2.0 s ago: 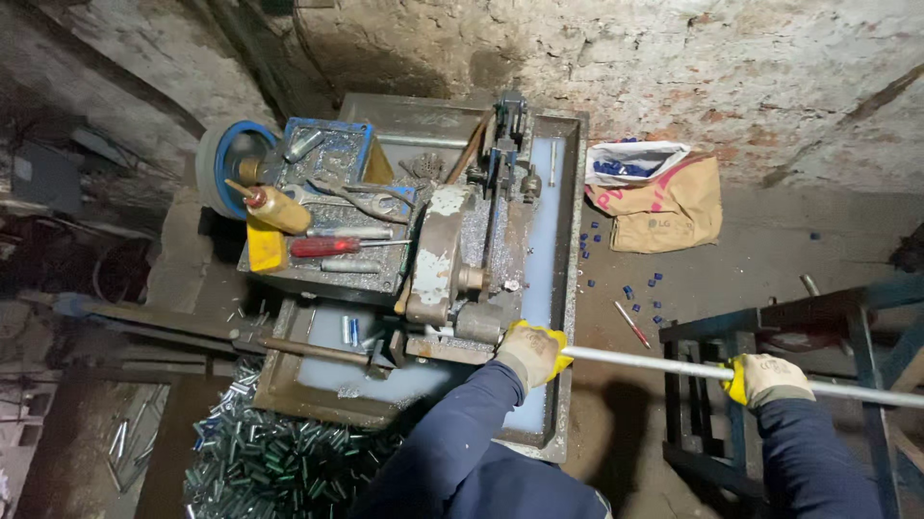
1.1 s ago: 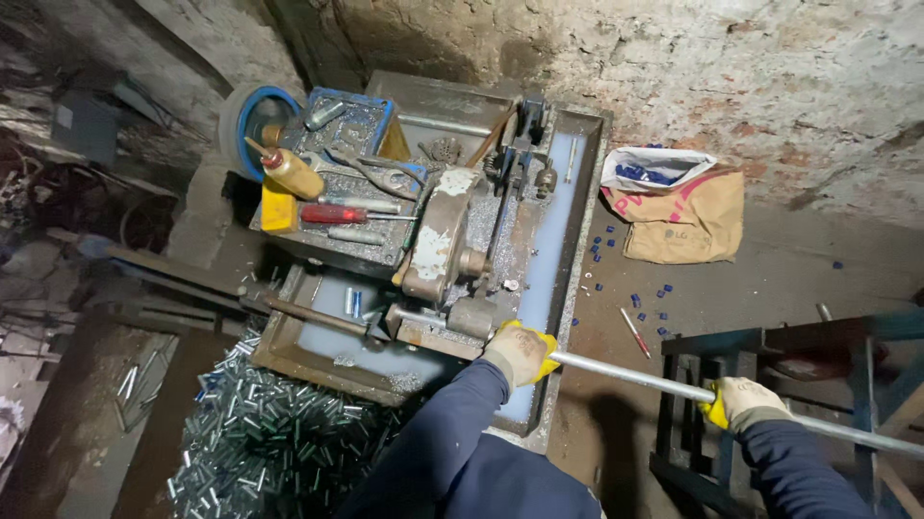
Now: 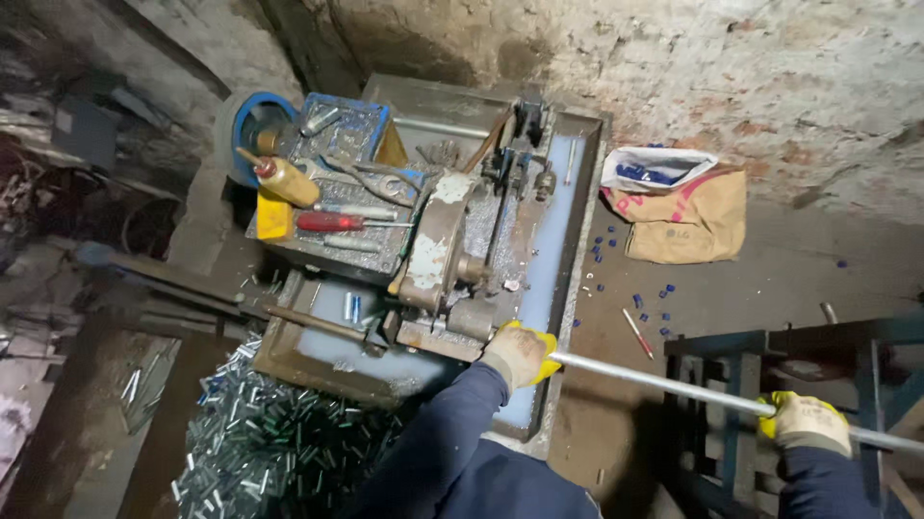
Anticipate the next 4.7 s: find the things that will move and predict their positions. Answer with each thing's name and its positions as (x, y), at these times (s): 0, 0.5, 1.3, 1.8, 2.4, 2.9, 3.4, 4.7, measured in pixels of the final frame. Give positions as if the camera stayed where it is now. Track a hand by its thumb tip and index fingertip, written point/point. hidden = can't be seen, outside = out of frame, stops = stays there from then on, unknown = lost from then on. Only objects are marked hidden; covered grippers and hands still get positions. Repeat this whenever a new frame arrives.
right hand: (764, 420)/(766, 408) (713, 412)/(736, 408) (723, 407)/(738, 391) (700, 392)/(720, 407) (708, 400)/(725, 396) (708, 393)/(726, 391) (741, 421)/(743, 414) (724, 402)/(741, 384)

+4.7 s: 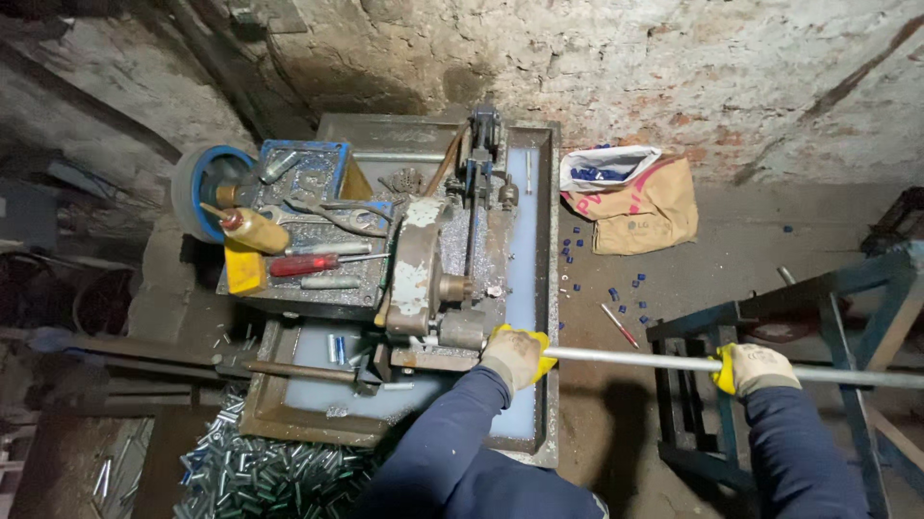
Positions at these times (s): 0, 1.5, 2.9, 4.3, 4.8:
right hand: (713, 376)/(724, 355) (694, 372)/(707, 358) (713, 381)/(723, 372) (697, 378)/(706, 367) (695, 371)/(709, 358)

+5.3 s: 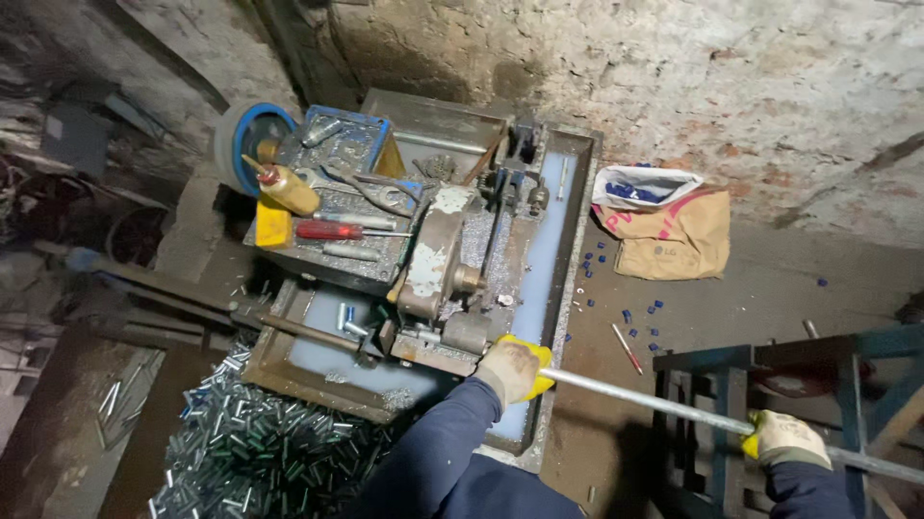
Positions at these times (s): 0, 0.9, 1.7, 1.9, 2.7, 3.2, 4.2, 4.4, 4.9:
long silver metal rod: (670, 407) (671, 400) (671, 404) (669, 407) (671, 382) (672, 406) (679, 403) (681, 399) (701, 398)
left hand: (552, 381)/(537, 374) (550, 374)/(537, 370) (552, 379)/(533, 368) (554, 383)/(537, 374) (561, 361)/(544, 354) (554, 378)/(543, 369) (552, 374)/(537, 368) (554, 372)/(537, 365) (555, 367)/(538, 357)
right hand: (747, 442)/(750, 422) (719, 422)/(729, 418) (697, 425)/(705, 414) (693, 427)/(707, 420) (704, 399)/(715, 395) (747, 442)/(751, 417) (711, 422)/(726, 413) (715, 420)/(727, 413) (681, 406)/(709, 392)

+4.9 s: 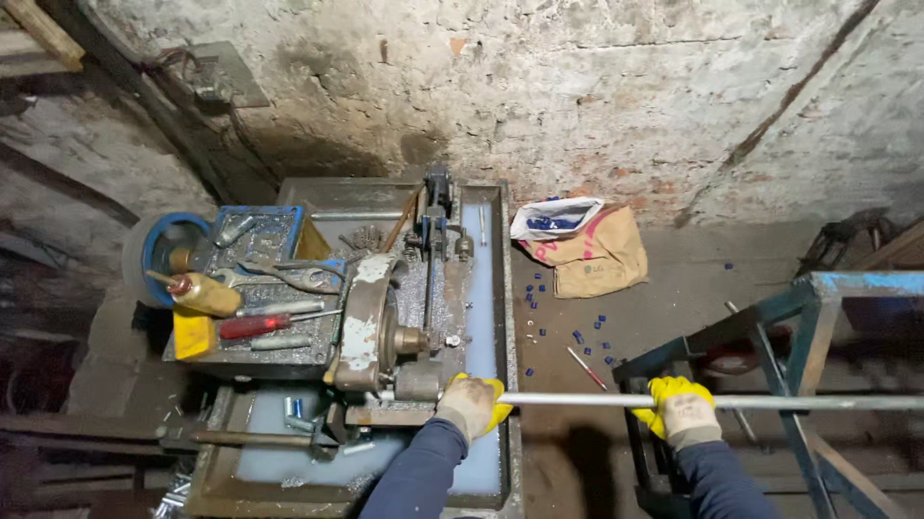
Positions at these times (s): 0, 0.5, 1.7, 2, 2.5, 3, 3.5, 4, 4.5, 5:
long silver metal rod: (647, 401) (642, 410) (623, 416) (624, 414) (623, 409) (620, 398) (627, 413) (622, 406) (617, 396) (623, 415)
right hand: (635, 413)/(654, 392) (648, 420)/(659, 409) (698, 430)/(702, 420) (668, 424)/(686, 414) (673, 418)/(685, 412) (671, 408)/(675, 388) (649, 410)/(664, 410) (659, 417)/(670, 406) (653, 405)/(666, 398) (694, 430)/(691, 412)

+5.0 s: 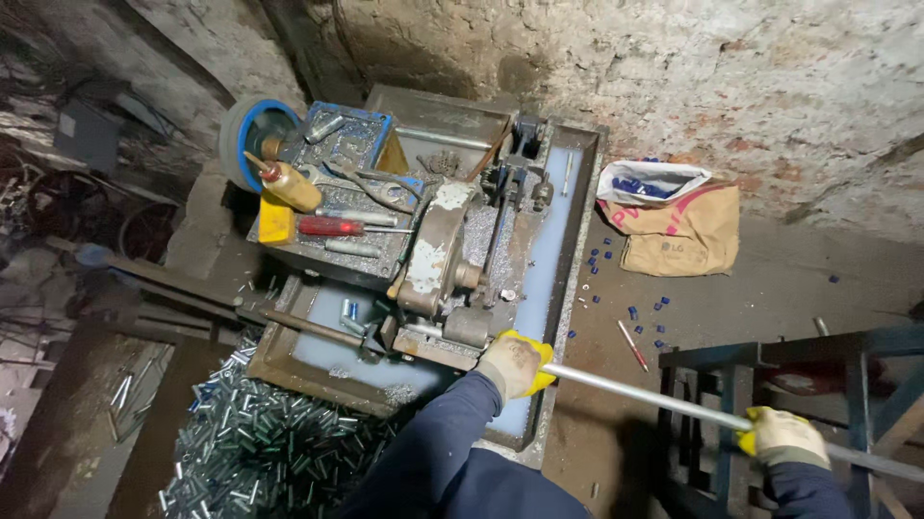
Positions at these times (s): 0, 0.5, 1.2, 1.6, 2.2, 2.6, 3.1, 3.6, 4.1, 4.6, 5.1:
long silver metal rod: (671, 404) (670, 394) (666, 386) (670, 399) (673, 390) (672, 379) (673, 400) (672, 396) (668, 392) (668, 384) (670, 401)
left hand: (553, 378)/(539, 368) (555, 369)/(540, 361) (558, 362)/(545, 355) (555, 371)/(538, 366) (558, 366)/(543, 358) (562, 356)/(547, 352) (554, 373)/(542, 366) (554, 370)/(539, 364) (555, 368)/(541, 362) (555, 360)/(541, 353) (554, 373)/(542, 367)
right hand: (744, 439)/(746, 421) (734, 420)/(739, 415) (735, 415)/(741, 400) (708, 417)/(723, 415) (719, 412)/(734, 407) (723, 411)/(739, 396) (764, 438)/(770, 427) (731, 426)/(745, 418) (733, 420)/(744, 417) (706, 406)/(737, 388) (705, 423)/(733, 421)

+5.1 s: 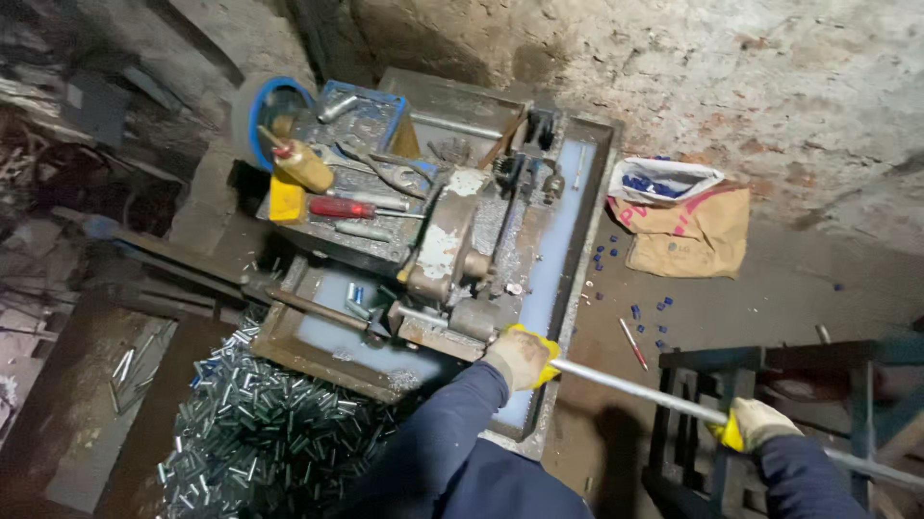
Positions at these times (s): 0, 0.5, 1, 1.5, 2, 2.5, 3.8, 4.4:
right hand: (705, 426)/(733, 425) (723, 423)/(739, 414) (749, 421)/(754, 403) (750, 434)/(757, 420) (748, 435)/(749, 423) (733, 430)/(746, 420) (699, 411)/(713, 417) (714, 423)/(733, 408)

